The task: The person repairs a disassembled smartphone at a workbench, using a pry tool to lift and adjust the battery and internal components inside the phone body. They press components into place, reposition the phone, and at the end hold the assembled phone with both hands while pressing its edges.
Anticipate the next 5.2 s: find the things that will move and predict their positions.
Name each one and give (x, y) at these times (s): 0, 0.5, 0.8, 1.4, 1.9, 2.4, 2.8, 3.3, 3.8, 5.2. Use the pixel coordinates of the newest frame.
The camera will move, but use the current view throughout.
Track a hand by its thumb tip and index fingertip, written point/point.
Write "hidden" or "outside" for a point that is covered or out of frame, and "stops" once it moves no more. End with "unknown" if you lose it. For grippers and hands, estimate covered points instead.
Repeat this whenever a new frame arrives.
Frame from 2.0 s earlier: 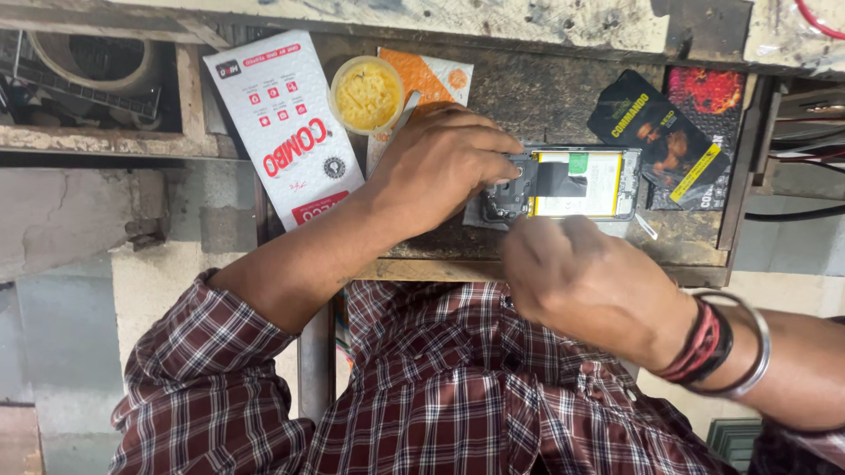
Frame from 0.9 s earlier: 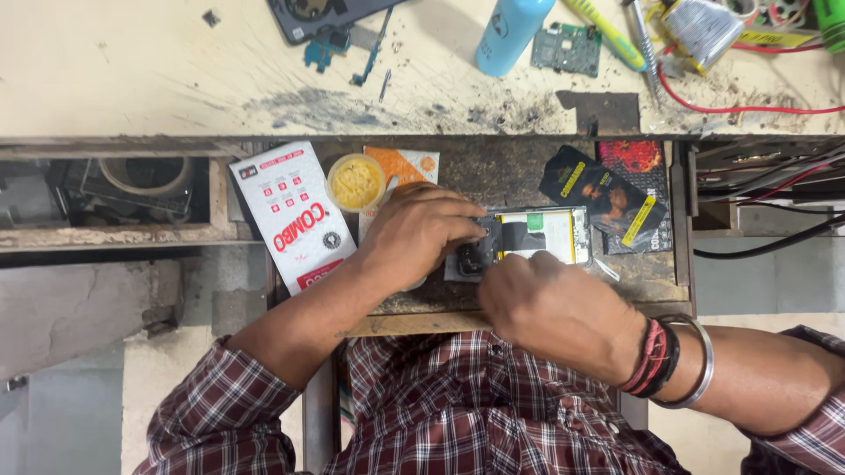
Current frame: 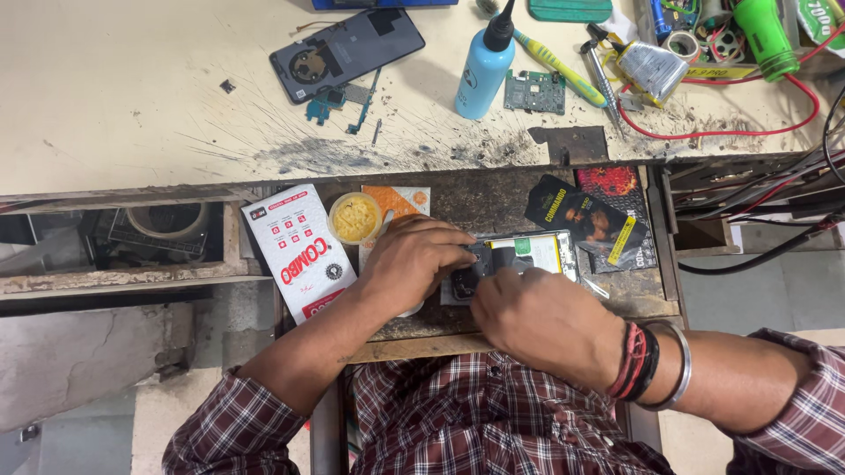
blue precision screwdriver: hidden hidden hidden (522, 265) (532, 248) (549, 249) (545, 251) (527, 263) (496, 266) hidden
left hand: (450, 263)/(469, 258) (459, 260)/(471, 260) (459, 259)/(478, 257) (478, 257)/(484, 244) (456, 231)/(460, 220) (365, 95)/(382, 83) (358, 95)/(381, 70) (466, 319)/(464, 219) (473, 317)/(467, 217) (465, 310)/(458, 227)
right hand: (502, 321)/(503, 308) (516, 318)/(510, 309) (519, 322)/(505, 309) (525, 273)/(522, 256) (535, 254)/(537, 242) (551, 253)/(556, 243) (548, 254)/(553, 244) (544, 270)/(536, 254) (529, 276)/(501, 259) (487, 284)/(495, 271)

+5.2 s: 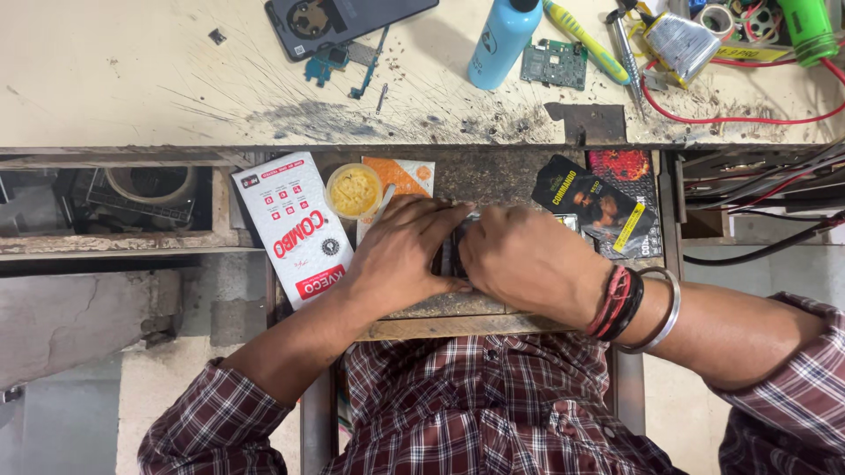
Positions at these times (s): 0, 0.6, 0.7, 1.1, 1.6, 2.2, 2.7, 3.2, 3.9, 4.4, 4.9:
blue precision screwdriver: hidden hidden hidden hidden (501, 240) (495, 258) hidden hidden hidden hidden (506, 241)
left hand: (463, 292)/(460, 206) (464, 290)/(461, 207) (466, 293)/(461, 207) (466, 294)/(464, 207) (467, 256)/(461, 234) (451, 246)/(466, 244) (446, 248)/(465, 240) (444, 251)/(463, 237) (450, 248)/(465, 239) (449, 248)/(468, 241) (463, 239)/(476, 228)
right hand: (488, 266)/(497, 253) (504, 263)/(491, 248) (505, 255)/(496, 236) (510, 247)/(506, 240) (524, 242)/(505, 232) (535, 270)/(506, 253) (498, 284)/(490, 267) (494, 273)/(497, 264) (503, 265)/(503, 255) (518, 267)/(502, 254) (513, 248)/(509, 233)

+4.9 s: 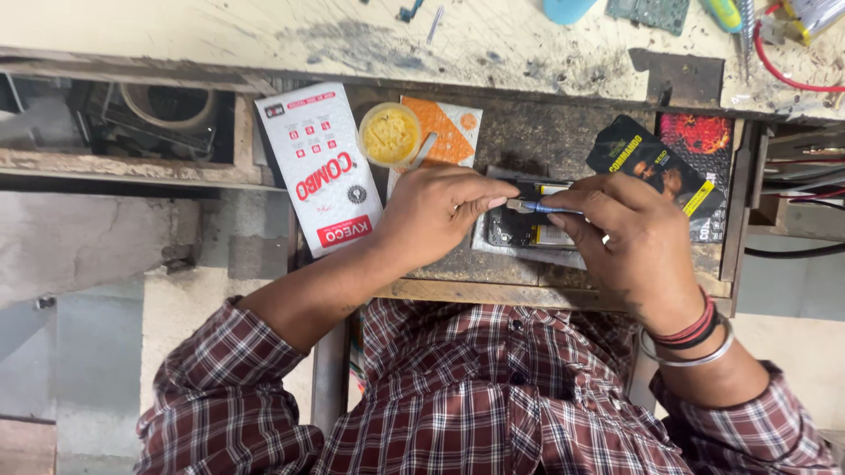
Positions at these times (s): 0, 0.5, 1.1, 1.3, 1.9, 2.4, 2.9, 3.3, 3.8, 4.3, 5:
blue precision screwdriver: (549, 208) (588, 208) (581, 211) (581, 210) (552, 237) (524, 230) hidden hidden hidden hidden hidden
left hand: (500, 202)/(516, 191) (460, 135)/(468, 126) outside outside (486, 269)/(516, 162) (490, 266)/(522, 163) (480, 240)/(512, 169) (474, 236)/(508, 166) (474, 250)/(505, 169) (474, 255)/(508, 169) (485, 266)/(517, 161)
right hand: (556, 217)/(554, 200) (596, 214)/(598, 204) (583, 218)/(592, 205) (582, 218)/(591, 205) (575, 250)/(565, 230) (564, 254)/(534, 225) (521, 255)/(530, 243) (500, 258)/(506, 235) (501, 252)/(514, 238) (502, 252)/(504, 237) (536, 244)/(526, 234)

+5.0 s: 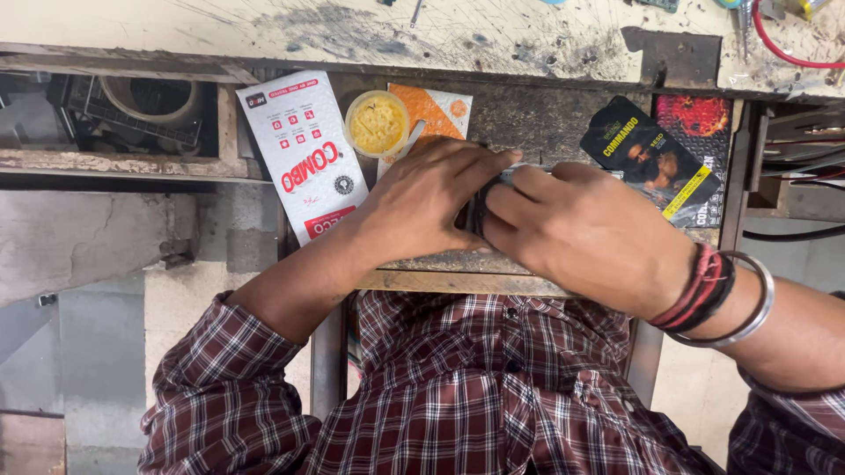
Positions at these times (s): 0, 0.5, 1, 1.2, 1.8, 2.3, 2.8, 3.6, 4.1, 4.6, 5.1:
blue precision screwdriver: hidden (550, 197) hidden hidden hidden hidden hidden hidden (520, 228) stops
left hand: (481, 256)/(511, 148) (490, 201)/(488, 188) (481, 203)/(498, 199) (476, 202)/(497, 200) (478, 200)/(486, 198) (476, 198)/(488, 192) (476, 191)/(490, 193) (484, 196)/(500, 192) (490, 199)/(500, 189) stops
right hand: (530, 232)/(520, 223) (561, 206)/(554, 191) (555, 255)/(526, 229) (522, 281)/(510, 258) (503, 253)/(516, 249) (509, 260)/(514, 251) (511, 252)/(506, 240) (549, 253)/(514, 230) (557, 250)/(529, 225) (541, 243)/(530, 221) (537, 243)/(531, 222)

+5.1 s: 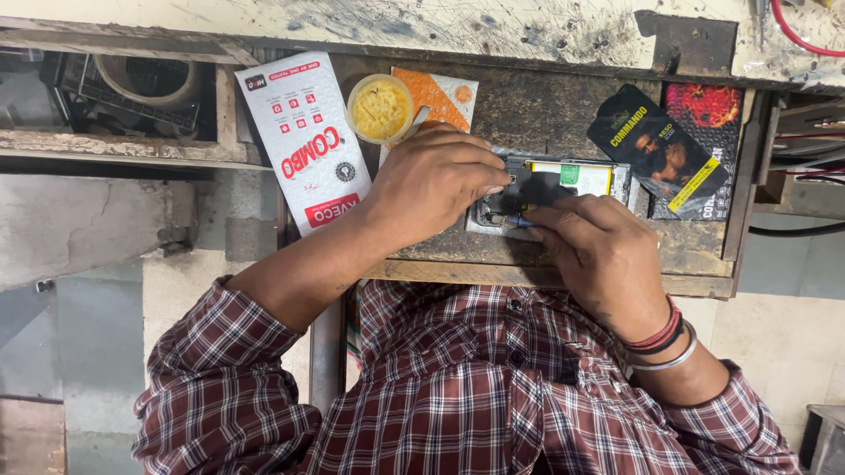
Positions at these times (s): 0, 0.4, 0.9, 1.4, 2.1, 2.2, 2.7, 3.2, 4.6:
opened smartphone with exposed battery: (553, 193) (553, 193) (553, 193) (548, 194) (548, 194) (548, 194) (548, 194) (539, 195) (526, 205)
blue precision screwdriver: (528, 222) (528, 223) (542, 217) (565, 203) (593, 201) (591, 202) (633, 167) (561, 127) (571, 135)
left hand: (495, 190)/(503, 180) (493, 190)/(503, 179) (500, 191)/(510, 183) (490, 176)/(508, 165) outside outside (492, 178)/(504, 113) (493, 239)/(507, 147) (486, 246)/(491, 156)
right hand: (540, 235)/(535, 213) (538, 234)/(536, 215) (546, 225)/(547, 206) (565, 207)/(570, 192) (588, 203)/(595, 193) (586, 204)/(593, 193) (629, 178)/(638, 165) (575, 148)/(566, 128) (578, 151)/(574, 134)

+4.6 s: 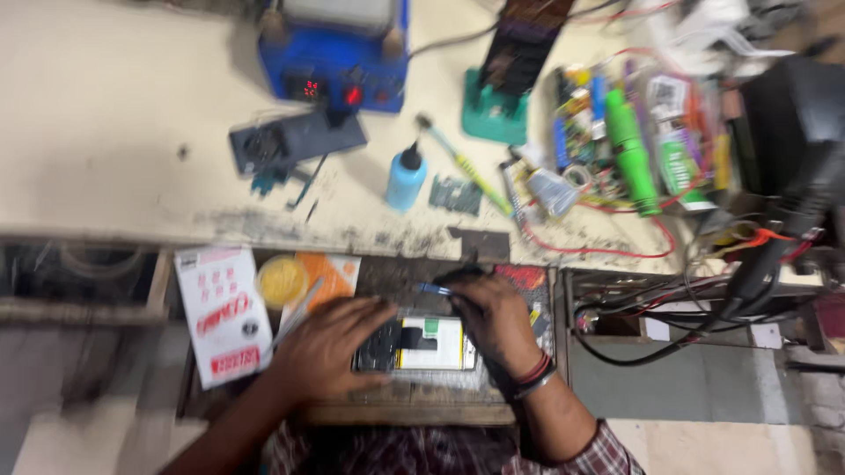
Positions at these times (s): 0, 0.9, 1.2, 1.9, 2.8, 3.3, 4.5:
opened smartphone with exposed battery: (416, 344) (420, 338) (424, 335) (431, 339) (417, 347) (415, 341) (427, 328)
beige charging cable: hidden hidden hidden hidden (692, 281) (760, 266) (623, 301)
left hand: (389, 382)/(392, 303) (390, 383)/(390, 287) (391, 374)/(393, 283) (395, 377)/(395, 301) (414, 382)/(419, 301) (417, 376)/(414, 298) (424, 364)/(423, 287)
right hand: (456, 300)/(450, 287) (474, 291)/(468, 282) (473, 287)/(470, 277) (469, 339)/(480, 303) (689, 273)/(697, 264) (757, 263)/(752, 264) (550, 330)/(554, 316)

